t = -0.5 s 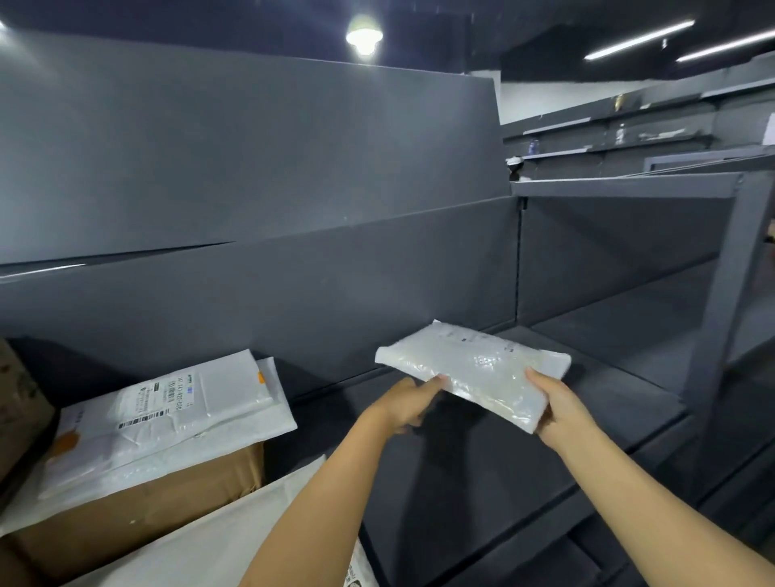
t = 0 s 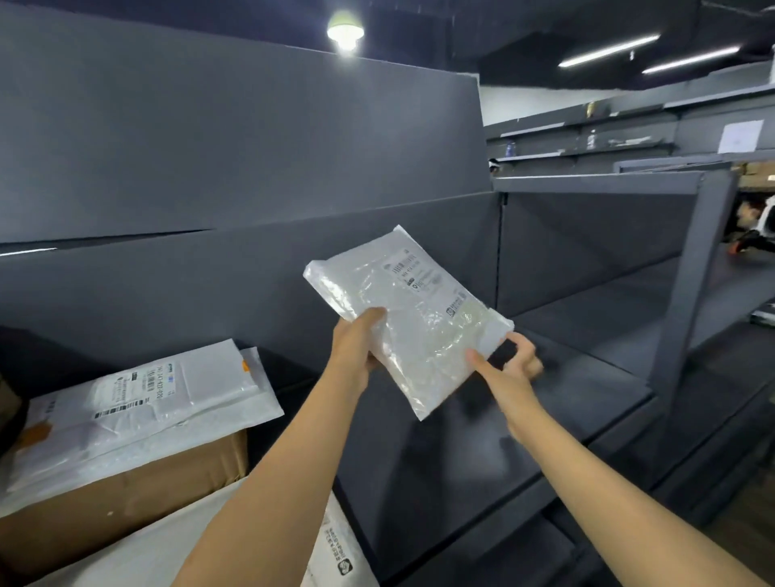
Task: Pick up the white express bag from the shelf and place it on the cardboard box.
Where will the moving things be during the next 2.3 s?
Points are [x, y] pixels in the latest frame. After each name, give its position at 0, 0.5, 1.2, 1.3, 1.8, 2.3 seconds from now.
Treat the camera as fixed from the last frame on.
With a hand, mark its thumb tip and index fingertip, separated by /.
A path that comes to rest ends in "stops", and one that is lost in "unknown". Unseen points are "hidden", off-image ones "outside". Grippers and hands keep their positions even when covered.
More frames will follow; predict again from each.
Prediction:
white express bag: [409, 317] [431, 353] [417, 359] [413, 375] [361, 456] outside
left hand: [386, 313]/[381, 304] [393, 341]/[399, 341] [372, 291]/[343, 287] [352, 277]/[321, 274] [299, 373]/[307, 365] [172, 448]/[153, 400]
right hand: [466, 350]/[498, 333] [474, 346]/[474, 339] [470, 331]/[459, 338] [466, 337]/[453, 348] [400, 373]/[394, 391] [234, 476]/[255, 479]

